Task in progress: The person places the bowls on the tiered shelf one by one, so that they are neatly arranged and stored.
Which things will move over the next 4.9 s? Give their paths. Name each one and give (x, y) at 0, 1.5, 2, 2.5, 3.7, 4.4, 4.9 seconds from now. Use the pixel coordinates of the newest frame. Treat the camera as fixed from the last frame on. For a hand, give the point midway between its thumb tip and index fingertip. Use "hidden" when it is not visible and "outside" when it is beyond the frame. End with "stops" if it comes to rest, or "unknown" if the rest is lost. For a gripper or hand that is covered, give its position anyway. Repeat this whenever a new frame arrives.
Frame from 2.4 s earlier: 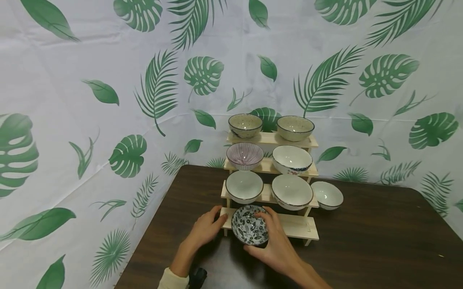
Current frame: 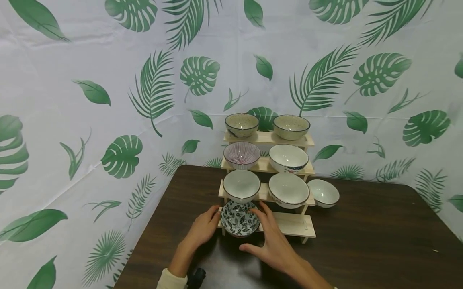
right hand: (247, 226) (273, 233) (297, 216) (311, 203) (322, 190) (324, 188) (330, 190)

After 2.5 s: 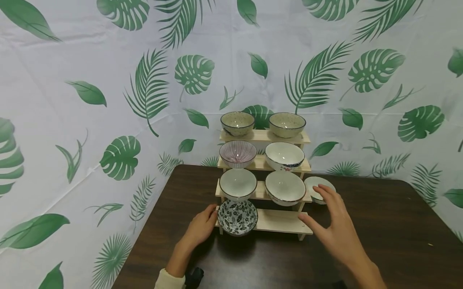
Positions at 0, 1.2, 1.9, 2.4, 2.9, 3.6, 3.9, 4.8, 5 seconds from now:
right hand: (308, 200) (318, 187) (320, 185) (327, 187) (327, 191) (324, 191) (323, 191) (328, 194) (329, 194)

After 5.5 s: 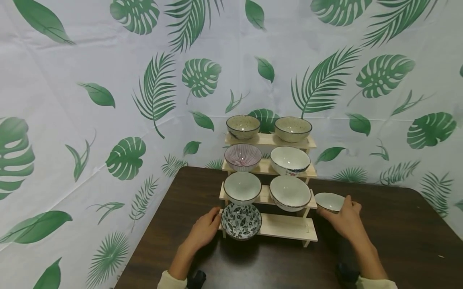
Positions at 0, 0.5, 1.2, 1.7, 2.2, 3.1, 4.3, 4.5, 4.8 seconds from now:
white bowl with dark rim: (331, 203) (332, 203) (342, 200) (341, 203) (344, 208) (344, 228) (324, 240) (320, 240) (316, 237)
right hand: (338, 200) (340, 198) (350, 197) (350, 200) (353, 206) (353, 224) (332, 239) (328, 239) (325, 237)

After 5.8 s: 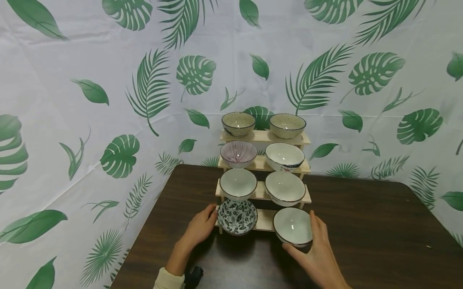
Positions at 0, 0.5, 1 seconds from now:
white bowl with dark rim: (294, 226) (289, 224) (285, 220)
right hand: (300, 225) (295, 221) (291, 218)

